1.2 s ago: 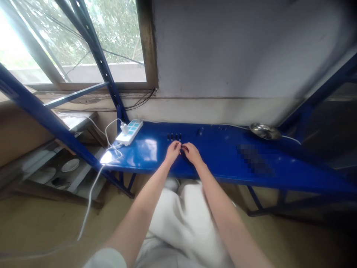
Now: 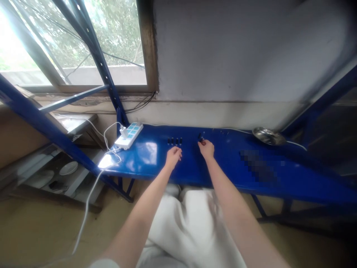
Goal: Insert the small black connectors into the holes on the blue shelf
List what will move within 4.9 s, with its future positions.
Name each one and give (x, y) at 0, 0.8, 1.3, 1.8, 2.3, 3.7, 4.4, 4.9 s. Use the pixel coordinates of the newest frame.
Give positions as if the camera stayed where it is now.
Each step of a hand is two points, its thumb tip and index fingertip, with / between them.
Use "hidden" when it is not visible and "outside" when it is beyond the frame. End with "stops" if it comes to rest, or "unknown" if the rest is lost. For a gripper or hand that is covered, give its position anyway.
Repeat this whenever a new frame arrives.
small black connector with clear tip: (181, 141) (181, 141) (181, 141) (181, 141) (181, 141) (186, 150) (186, 151) (183, 155)
right hand: (199, 143)/(200, 145) (199, 141)/(199, 141) (202, 142)/(202, 142) (201, 142)/(203, 141) (184, 147)/(185, 146) (190, 152)/(188, 151) (194, 148)/(192, 156) (191, 149)/(192, 157)

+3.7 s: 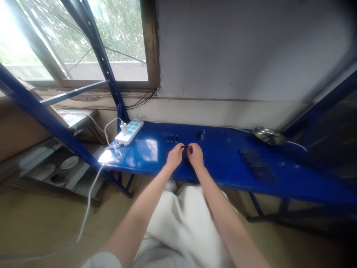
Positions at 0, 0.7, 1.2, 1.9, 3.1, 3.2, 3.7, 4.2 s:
small black connector with clear tip: (186, 147) (186, 148) (182, 151) (185, 147) (184, 153) (184, 153) (199, 142) (201, 139)
left hand: (183, 149)/(186, 146) (184, 151)/(186, 149) (182, 146)/(182, 152) stops
right hand: (190, 149)/(187, 148) (193, 145)/(191, 153) (190, 146)/(192, 154) (189, 147)/(188, 148) (181, 153)/(179, 154) (182, 153)/(179, 153) (195, 141)/(196, 144) (198, 139)/(199, 141)

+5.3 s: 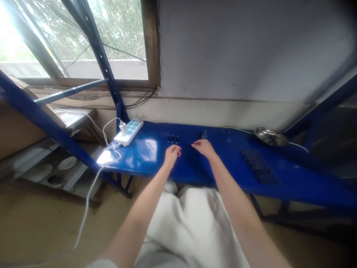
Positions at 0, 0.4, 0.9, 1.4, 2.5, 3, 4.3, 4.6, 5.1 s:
small black connector with clear tip: (177, 139) (178, 139) (181, 141) (189, 149) (185, 151) (184, 151) (185, 149) (184, 151) (184, 153)
left hand: (179, 148)/(181, 150) (175, 146)/(177, 148) (177, 146)/(176, 144) (180, 149)/(181, 147) (181, 148)/(181, 148) (177, 145)/(180, 152) (180, 147)/(180, 148) stops
right hand: (192, 145)/(193, 145) (177, 144)/(179, 142) (180, 143)/(180, 141) (190, 148)/(187, 144) (189, 146)/(188, 151) (188, 147)/(187, 152) (186, 148)/(186, 151) (183, 151)/(183, 152) (181, 153)/(180, 154)

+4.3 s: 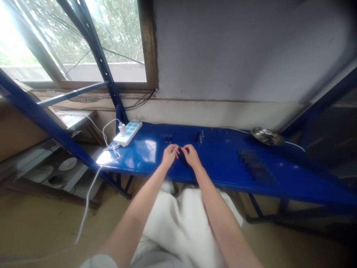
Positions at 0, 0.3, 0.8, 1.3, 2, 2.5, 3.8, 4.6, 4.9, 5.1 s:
small black connector with clear tip: (182, 149) (181, 151) (181, 152) (189, 148) (198, 144) (201, 144) (199, 142) stops
small black connector with clear tip: (171, 139) (171, 139) (171, 139) (171, 139) (171, 139) (171, 139) (171, 140) (181, 145) (182, 148) (183, 148)
left hand: (178, 147)/(178, 148) (177, 147)/(179, 147) (176, 147)/(179, 147) (176, 148)/(178, 148) (178, 149)/(179, 149) (178, 149)/(179, 149) (176, 147)/(171, 135) (177, 143)/(180, 142) (179, 146)/(181, 146) (180, 147)/(182, 147)
right hand: (183, 148)/(184, 151) (181, 151)/(181, 152) (179, 153)/(177, 154) (187, 148)/(188, 147) (196, 145)/(197, 146) (201, 146)/(201, 146) (195, 146)/(197, 147) (190, 146)/(190, 147) (187, 147)/(187, 153) (187, 147)/(187, 153)

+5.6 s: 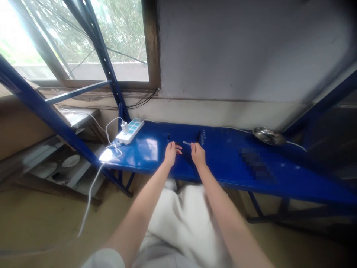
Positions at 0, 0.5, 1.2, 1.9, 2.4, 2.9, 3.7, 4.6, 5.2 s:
small black connector with clear tip: (187, 144) (183, 148) (199, 147) (200, 145) (202, 146) (202, 147) hidden hidden hidden
small black connector with clear tip: (168, 138) (168, 138) (168, 138) (168, 138) (168, 138) (168, 138) (170, 135) (184, 126) (182, 135)
left hand: (175, 141)/(177, 145) (182, 146)/(181, 146) stops
right hand: (192, 144)/(190, 149) (183, 150)/(182, 151) (195, 145)/(196, 147) (196, 146)/(198, 149) (200, 146)/(202, 149) (202, 149)/(205, 148) (193, 142)/(191, 140) unknown

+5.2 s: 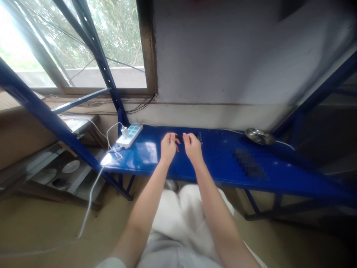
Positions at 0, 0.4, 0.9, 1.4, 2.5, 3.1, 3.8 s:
small black connector with clear tip: (180, 138) (179, 138) (177, 138) (180, 142) (197, 149) (200, 150) (200, 151)
left hand: (174, 133)/(177, 137) (172, 134)/(174, 138) (174, 136)/(174, 141) (178, 139)/(177, 142) (173, 150)/(174, 152) (173, 151)/(174, 152) (192, 153)/(196, 144)
right hand: (185, 134)/(184, 142) (183, 139)/(182, 138) (181, 139)/(180, 140) (176, 144)/(177, 146) (194, 149)/(194, 150) (198, 149)/(200, 151) (199, 151)/(202, 151)

